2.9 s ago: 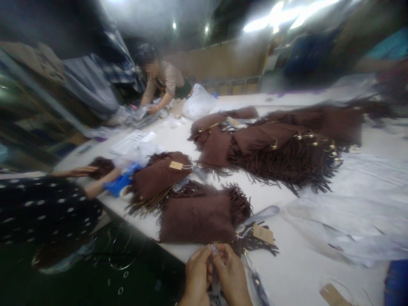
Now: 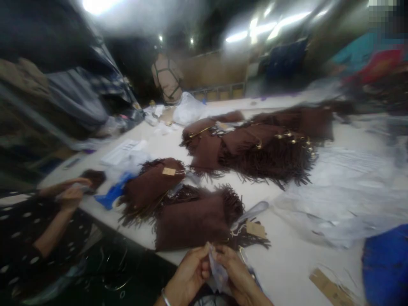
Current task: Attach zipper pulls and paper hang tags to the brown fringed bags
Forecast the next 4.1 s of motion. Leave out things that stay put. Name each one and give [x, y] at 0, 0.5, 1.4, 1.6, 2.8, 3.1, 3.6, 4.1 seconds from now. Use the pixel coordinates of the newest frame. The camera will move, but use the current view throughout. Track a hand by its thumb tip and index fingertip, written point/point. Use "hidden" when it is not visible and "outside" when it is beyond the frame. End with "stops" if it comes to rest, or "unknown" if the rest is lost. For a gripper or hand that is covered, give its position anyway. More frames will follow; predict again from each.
brown fringed bag: [191, 221] [191, 221] [190, 225] [188, 223] [181, 229] [180, 215] [133, 193] [138, 186]
plastic-wrapped zipper pull: [217, 269] [215, 275] hidden hidden [226, 257] [223, 235] [197, 201] hidden
left hand: [213, 246]/[213, 250] [213, 248]/[208, 259] [187, 248]/[190, 233] [190, 247]/[190, 228] [186, 234]/[195, 218] [180, 219]/[191, 207] [154, 191]/[164, 178] [155, 187]/[152, 173]
right hand: [212, 251]/[212, 248] [209, 256]/[208, 250] [210, 254]/[212, 252] [213, 250]/[212, 250] [223, 236]/[227, 244] [249, 242]/[246, 246] unknown

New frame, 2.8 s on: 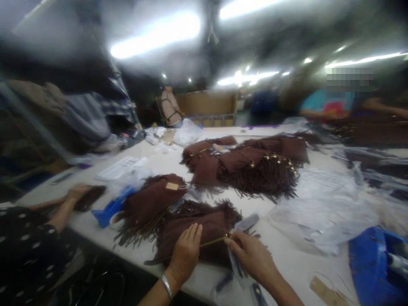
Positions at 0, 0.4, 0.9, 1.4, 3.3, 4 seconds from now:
brown fringed bag: [193, 233] [193, 219] [159, 195] [151, 195] [198, 198] [198, 198]
plastic-wrapped zipper pull: [235, 259] [230, 241] [206, 208] hidden hidden hidden
plastic-wrapped zipper pull: hidden [226, 278] [226, 278] [226, 278] [224, 277] [240, 280]
left hand: [194, 244]/[202, 227] [189, 227]/[199, 215] [168, 198]/[177, 186] [161, 199]/[159, 185] [229, 256]/[238, 251] [242, 260]/[247, 251]
right hand: [231, 239]/[234, 248] [253, 245]/[251, 251] unknown

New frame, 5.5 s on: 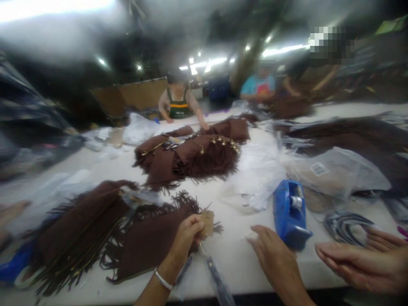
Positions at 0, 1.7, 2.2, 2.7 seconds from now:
brown paper hang tag: [207, 224] [229, 236] stops
left hand: [205, 223]/[203, 228] [211, 258]/[204, 276] unknown
right hand: [251, 239]/[250, 229] [216, 267]/[211, 263] [227, 263]/[222, 260] unknown

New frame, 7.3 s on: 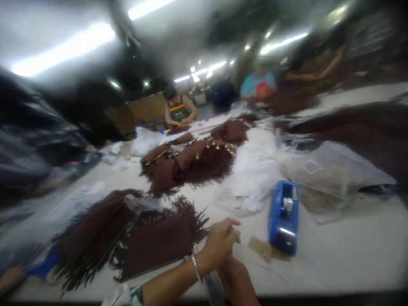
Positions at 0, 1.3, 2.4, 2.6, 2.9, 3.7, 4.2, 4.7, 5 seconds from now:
plastic-wrapped zipper pull: hidden hidden [163, 292] [163, 280] [161, 276] [167, 275] [167, 275] [170, 293] [168, 302]
left hand: [234, 233]/[237, 225] [185, 256]/[195, 249] [182, 261]/[183, 245] [179, 252]/[179, 245] [176, 253]/[174, 252] [173, 256]/[170, 253] [172, 260]/[170, 256] [175, 277]/[175, 270] [181, 270]/[187, 244]
right hand: [216, 261]/[215, 260] [204, 242]/[206, 248] [202, 248]/[202, 252] [196, 251]/[195, 255] [194, 250]/[192, 255] [188, 250]/[187, 253] [189, 250]/[187, 254] [196, 256]/[196, 261] [195, 261]/[194, 266]

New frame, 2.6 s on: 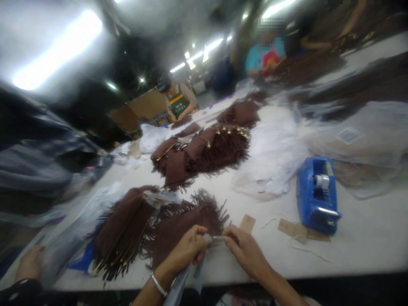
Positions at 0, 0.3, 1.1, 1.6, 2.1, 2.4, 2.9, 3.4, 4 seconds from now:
brown paper hang tag: [247, 225] [244, 226] [242, 228] [240, 227] [241, 228] [240, 228] [241, 232] stops
plastic-wrapped zipper pull: [199, 269] [196, 265] [202, 264] [202, 264] [206, 279] [207, 288] [208, 291] hidden hidden
left hand: [209, 241]/[207, 233] [206, 242]/[203, 241] [203, 244]/[200, 242] [202, 249]/[199, 245] [207, 263]/[207, 257] [214, 257]/[215, 232] [220, 265]/[217, 270] [220, 273]/[216, 273] [212, 268]/[213, 256]
right hand: [227, 238]/[226, 242] [224, 238]/[223, 242] [218, 238]/[217, 241] [218, 238]/[217, 242] [227, 243]/[227, 248] [227, 248]/[227, 253] [228, 262]/[227, 266] [231, 270]/[227, 274] [235, 251]/[234, 257]

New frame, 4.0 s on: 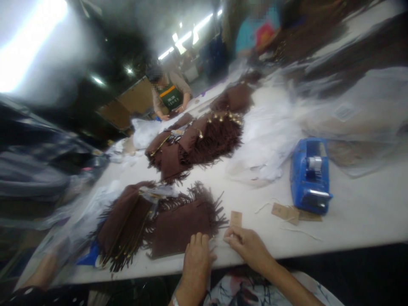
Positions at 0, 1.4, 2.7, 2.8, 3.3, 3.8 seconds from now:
left hand: [209, 254]/[209, 243] [202, 252]/[204, 248] [193, 232]/[195, 236] [191, 230]/[192, 234] [198, 233]/[198, 228] [198, 233]/[200, 236]
right hand: [228, 238]/[227, 243] [217, 237]/[216, 240] [219, 233]/[214, 231] [215, 232]/[210, 231] [202, 230]/[205, 234] [208, 225]/[210, 230]

